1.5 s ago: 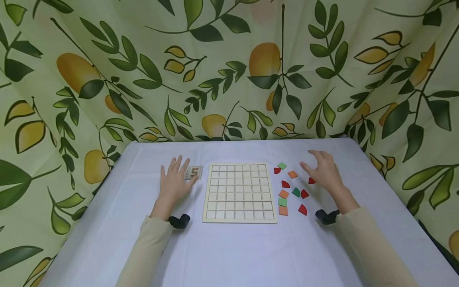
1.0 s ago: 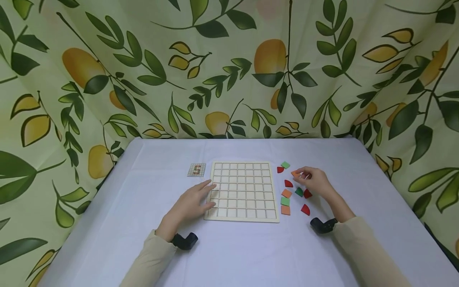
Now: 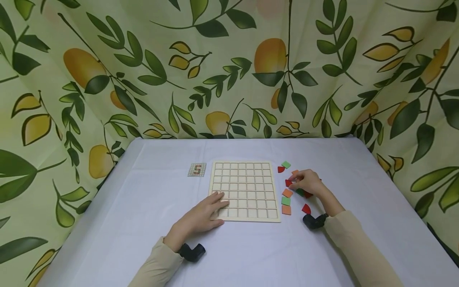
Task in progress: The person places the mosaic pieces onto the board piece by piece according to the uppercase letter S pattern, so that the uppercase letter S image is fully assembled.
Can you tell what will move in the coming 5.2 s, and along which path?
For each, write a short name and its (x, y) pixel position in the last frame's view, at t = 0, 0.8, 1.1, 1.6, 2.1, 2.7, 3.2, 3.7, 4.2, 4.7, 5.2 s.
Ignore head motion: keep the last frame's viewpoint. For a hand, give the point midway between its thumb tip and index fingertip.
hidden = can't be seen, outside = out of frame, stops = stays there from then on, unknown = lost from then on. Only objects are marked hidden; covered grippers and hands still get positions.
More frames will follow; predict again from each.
red quarter-circle mosaic piece: (288, 183) (278, 178) (267, 177) (257, 176) stops
right hand: (292, 185) (283, 180) (270, 179) (260, 178) (256, 178) (256, 177) (264, 175) (274, 180) (285, 188) (290, 193) (291, 194)

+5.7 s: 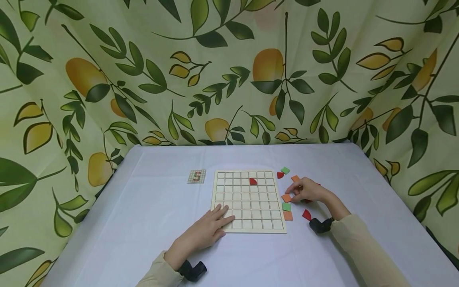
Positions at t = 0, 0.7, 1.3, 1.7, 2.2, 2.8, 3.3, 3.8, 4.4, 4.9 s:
orange square mosaic piece: (287, 198) (282, 193) (274, 191) (267, 190) (259, 187) (252, 182) (248, 181) stops
right hand: (292, 199) (287, 196) (279, 193) (272, 192) (264, 189) (256, 184) (252, 183) stops

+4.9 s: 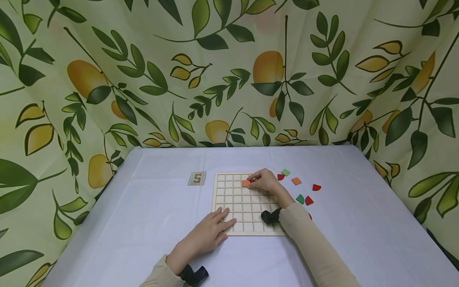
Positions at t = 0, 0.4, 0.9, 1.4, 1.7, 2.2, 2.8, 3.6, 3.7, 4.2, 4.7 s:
right hand: (250, 184) (250, 183) (254, 185) (259, 188) (263, 188) (272, 191) (285, 194) (301, 203) (303, 203) (309, 203) (312, 203)

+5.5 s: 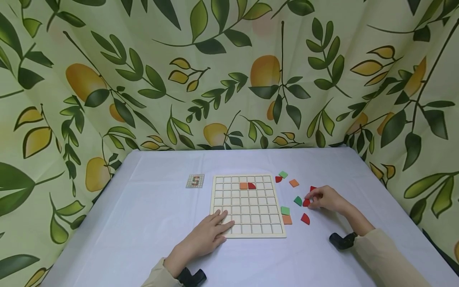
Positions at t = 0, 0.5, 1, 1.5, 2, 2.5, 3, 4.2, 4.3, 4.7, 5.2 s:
red quarter-circle mosaic piece: (306, 203) (304, 202) (296, 200) (288, 197) (281, 195) (273, 192) (265, 187) (244, 184) (243, 184) (239, 183) (236, 184)
right hand: (310, 205) (307, 205) (300, 204) (291, 200) (284, 197) (276, 193) (268, 190) (246, 186) (245, 186) (241, 185) (238, 185)

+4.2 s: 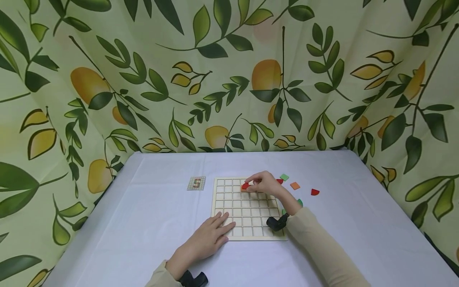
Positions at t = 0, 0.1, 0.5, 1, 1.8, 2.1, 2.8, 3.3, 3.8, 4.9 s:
right hand: (248, 188) (246, 188) (242, 187) (239, 187) (239, 190) (239, 190) (243, 189) (255, 186) (264, 188) (280, 205)

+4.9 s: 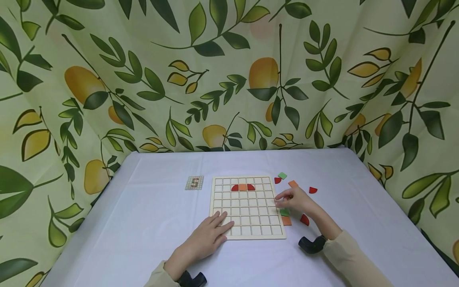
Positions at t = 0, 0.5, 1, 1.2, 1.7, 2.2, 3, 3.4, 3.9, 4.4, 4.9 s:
light green square mosaic piece: (285, 212) (285, 212) (284, 211) (284, 210) (285, 209) (284, 208) (276, 204) (271, 203) (267, 201) (260, 199) (254, 197)
right hand: (278, 204) (285, 212) (287, 213) (286, 211) (288, 211) (289, 210) (281, 207) (276, 206) (271, 204) (264, 202) (258, 199)

